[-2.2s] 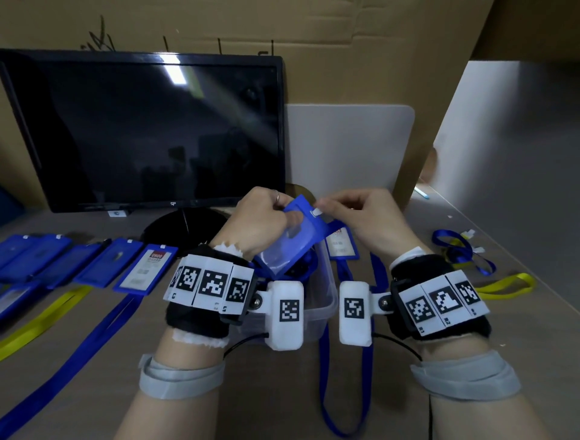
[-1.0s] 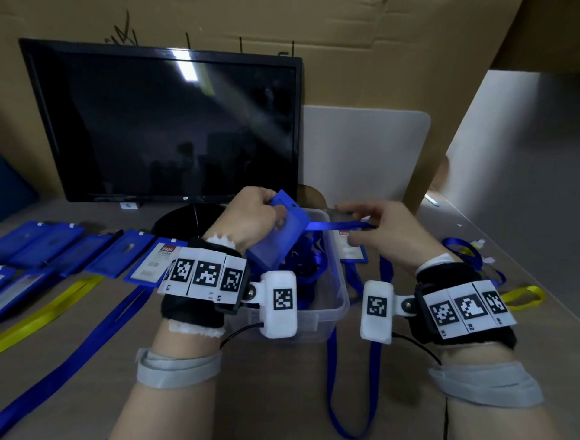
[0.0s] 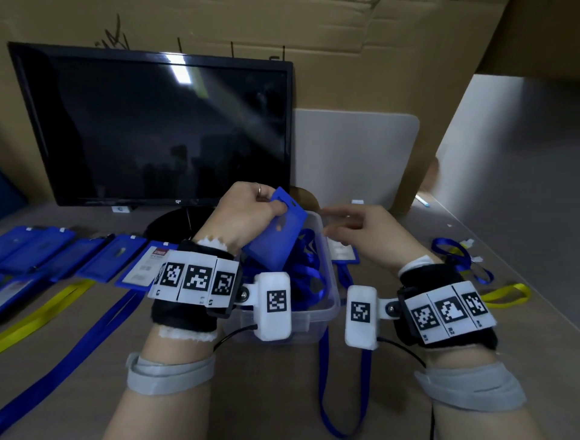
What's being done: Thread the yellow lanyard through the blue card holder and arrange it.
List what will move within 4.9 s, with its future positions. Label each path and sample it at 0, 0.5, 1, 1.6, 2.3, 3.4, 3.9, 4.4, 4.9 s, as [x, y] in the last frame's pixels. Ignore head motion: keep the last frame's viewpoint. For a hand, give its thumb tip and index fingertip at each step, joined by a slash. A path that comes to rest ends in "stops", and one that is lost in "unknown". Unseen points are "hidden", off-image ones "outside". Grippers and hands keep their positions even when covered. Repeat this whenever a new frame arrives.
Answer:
plain blue card holder: [275, 231] [399, 258] [401, 263] [364, 250] [286, 242] [250, 238] [251, 238] [247, 231] [246, 223]
yellow lanyard: [507, 295] [507, 296] [473, 345] [451, 320] [377, 279] [324, 267] [328, 269] [333, 276] [329, 276]
left hand: [282, 210]/[285, 221] [402, 230]/[405, 247] [405, 237]/[410, 254] [370, 227]/[369, 239] [286, 219]/[306, 200] [265, 214]/[264, 193] [266, 213]/[265, 191] [253, 200]/[264, 181] [254, 195]/[261, 193]
right hand: [328, 231]/[320, 209] [438, 302]/[446, 309] [445, 312]/[445, 305] [398, 275]/[410, 279] [313, 212]/[316, 199] [282, 194]/[279, 183] [283, 195]/[278, 184] [279, 203]/[271, 196] [266, 216]/[261, 211]

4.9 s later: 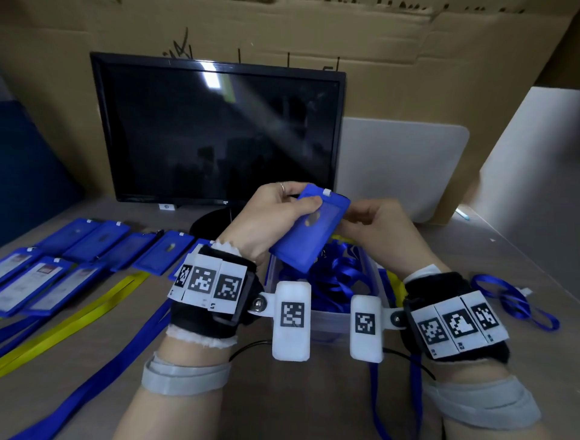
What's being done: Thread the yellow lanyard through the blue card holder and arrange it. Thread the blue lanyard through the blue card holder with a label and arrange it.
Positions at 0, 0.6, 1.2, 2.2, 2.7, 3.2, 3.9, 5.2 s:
plain blue card holder: [310, 228] [296, 206] [59, 256] [102, 282] [120, 292] stops
yellow lanyard: [395, 285] [311, 265] outside [88, 330] stops
blue card holder with label: [383, 256] [383, 256] [383, 256] [383, 256] [383, 256] [383, 256] hidden [342, 233]
blue lanyard: [396, 390] [396, 390] [396, 390] [396, 390] [396, 390] [396, 390] [386, 224] [414, 269]
left hand: [318, 201]/[324, 199] [278, 176]/[286, 211] outside [170, 231]/[177, 241] [367, 233]/[371, 240] [360, 222]/[357, 231] [380, 234]/[377, 234] [371, 218]/[362, 216]
right hand: [326, 222]/[322, 216] [312, 210]/[307, 228] [97, 257]/[84, 276] [218, 228]/[221, 238] [399, 257]/[394, 260] [385, 278]/[383, 276] [388, 199]/[380, 192] [387, 193]/[377, 195]

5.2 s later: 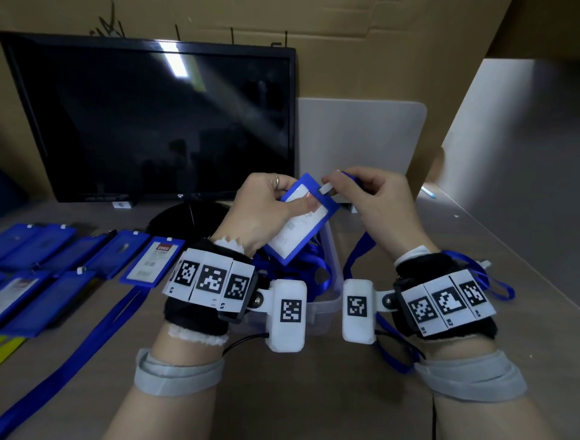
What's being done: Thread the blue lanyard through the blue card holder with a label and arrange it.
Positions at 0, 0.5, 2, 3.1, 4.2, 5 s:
blue card holder with label: [299, 220] [291, 219] [294, 225] [254, 223] [318, 229] [299, 229]
blue lanyard: [361, 251] [350, 253] [347, 262] [329, 188] hidden hidden
blue lanyard: [480, 274] [480, 274] [480, 274] [480, 274] hidden [353, 191]
left hand: [322, 201]/[314, 200] [317, 199]/[314, 194] [323, 190]/[319, 195] [268, 187]/[262, 205] [312, 202]/[333, 195] [309, 190]/[315, 196]
right hand: [337, 174]/[328, 177] [321, 188]/[314, 179] [315, 198]/[304, 194] [353, 176]/[338, 184] [401, 229]/[401, 227] [360, 198]/[360, 184]

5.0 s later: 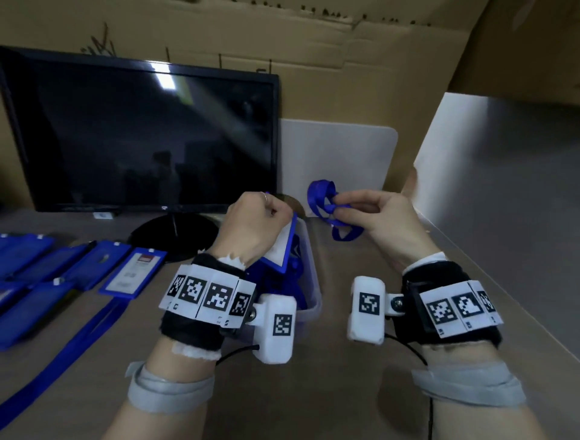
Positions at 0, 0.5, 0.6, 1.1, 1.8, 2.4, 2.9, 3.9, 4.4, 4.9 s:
blue card holder with label: [282, 243] [259, 248] [261, 248] [246, 242] [255, 249] [262, 250] [246, 243] [261, 241] [270, 236] [272, 239]
blue lanyard: [330, 209] [280, 215] [281, 217] [306, 243] [289, 231] [312, 239] [327, 198] [319, 252] [316, 247] [319, 246]
left hand: [291, 207]/[296, 212] [289, 214]/[271, 222] [284, 215]/[273, 226] [256, 202]/[254, 219] [277, 204]/[266, 231] [290, 217]/[279, 224] [254, 201]/[251, 218] [271, 219]/[273, 204] [284, 213]/[294, 196] [286, 218]/[293, 189]
right hand: [337, 215]/[336, 203] [291, 212]/[284, 205] [291, 210]/[284, 202] [346, 206]/[352, 193] [278, 221]/[270, 201] [307, 200]/[298, 196] [371, 204]/[368, 202] [303, 204]/[298, 202] [304, 194]/[299, 192] [305, 191]/[301, 187]

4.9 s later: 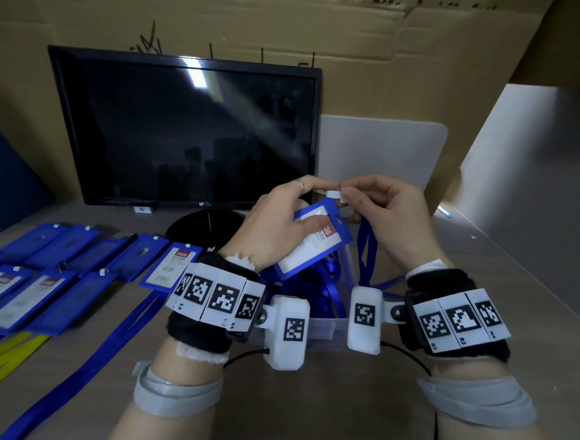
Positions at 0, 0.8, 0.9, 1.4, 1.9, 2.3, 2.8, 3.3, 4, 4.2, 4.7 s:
blue card holder with label: [313, 239] [302, 235] [303, 238] [309, 238] [307, 235] [304, 231] [304, 229] [297, 206] [127, 231] [100, 301] [81, 341]
blue lanyard: [367, 249] [382, 273] [379, 277] [386, 269] [387, 271] [379, 275] [384, 271] [355, 278] [49, 365] outside outside
left hand: [328, 217]/[336, 187] [313, 201]/[320, 182] [315, 205]/[322, 188] [322, 211]/[330, 181] [325, 203]/[322, 192] [313, 200]/[315, 175] [319, 200]/[318, 197] [290, 169]/[288, 183] [46, 304]/[42, 342] outside outside
right hand: [349, 189]/[344, 184] [330, 208]/[329, 194] [321, 210]/[320, 198] [352, 184]/[346, 179] [336, 200]/[332, 190] [321, 212]/[325, 205] [347, 189]/[344, 192] [320, 219]/[314, 224] [159, 240]/[151, 259] [128, 303]/[120, 314] [95, 306]/[110, 314]

